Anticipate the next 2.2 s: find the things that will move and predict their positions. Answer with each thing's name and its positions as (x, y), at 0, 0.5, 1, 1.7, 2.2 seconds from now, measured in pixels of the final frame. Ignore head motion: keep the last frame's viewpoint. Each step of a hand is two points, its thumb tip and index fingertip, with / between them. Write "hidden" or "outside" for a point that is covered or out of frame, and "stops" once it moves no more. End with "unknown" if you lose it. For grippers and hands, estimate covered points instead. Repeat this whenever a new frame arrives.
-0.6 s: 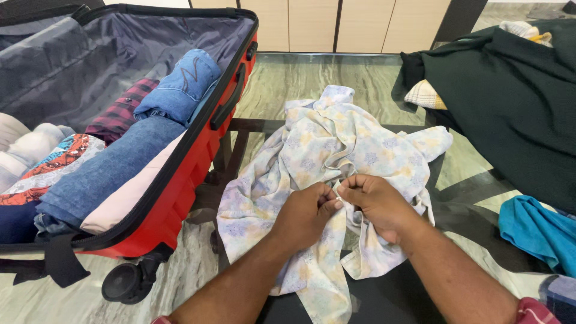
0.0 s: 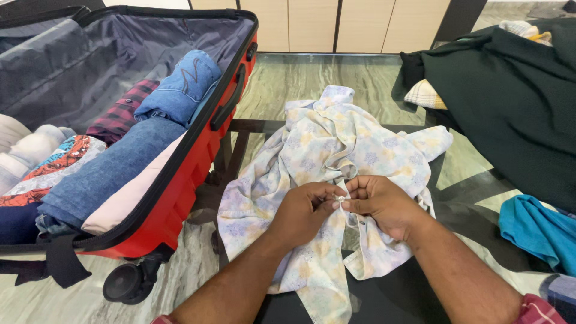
left hand: (339, 205)/(340, 199) (335, 205)/(334, 200) (338, 207)/(334, 200) (337, 208)/(332, 205) (335, 204)/(331, 207)

